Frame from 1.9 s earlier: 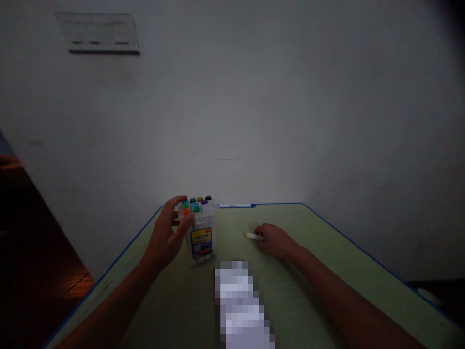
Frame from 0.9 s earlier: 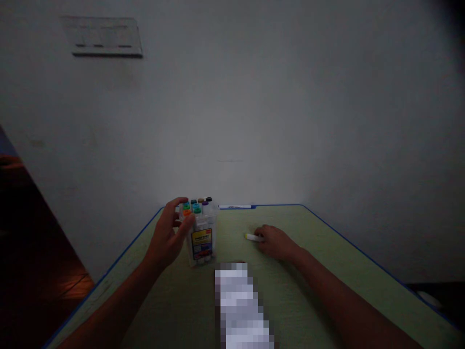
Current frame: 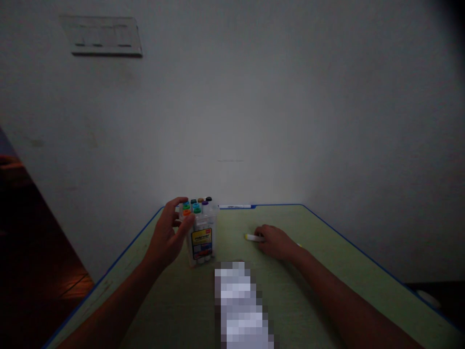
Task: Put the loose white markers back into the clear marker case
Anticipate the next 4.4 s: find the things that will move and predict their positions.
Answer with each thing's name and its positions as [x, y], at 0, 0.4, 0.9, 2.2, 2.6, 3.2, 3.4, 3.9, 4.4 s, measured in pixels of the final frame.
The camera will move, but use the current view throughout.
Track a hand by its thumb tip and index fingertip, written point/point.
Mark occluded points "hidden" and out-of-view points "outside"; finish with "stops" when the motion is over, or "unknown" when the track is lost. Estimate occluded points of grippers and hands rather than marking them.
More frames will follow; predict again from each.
white marker with yellow cap: [260, 238] [260, 238] [260, 238] [260, 238] [260, 238] [260, 238] [263, 234] [261, 215] [196, 201]

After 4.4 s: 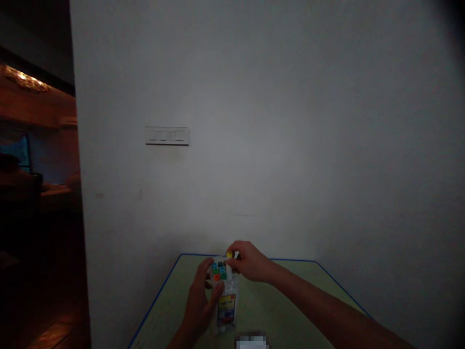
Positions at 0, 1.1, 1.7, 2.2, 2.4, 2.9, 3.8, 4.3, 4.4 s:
white marker with dark blue cap: [252, 260] [252, 260] [248, 258] [254, 262] [253, 232] [233, 269] stops
right hand: [229, 262]/[228, 265] [242, 257]/[239, 261] [244, 265]/[240, 260] [248, 254]/[243, 251] [252, 220]/[252, 208] [235, 270]/[232, 274] [235, 273]/[230, 265] stops

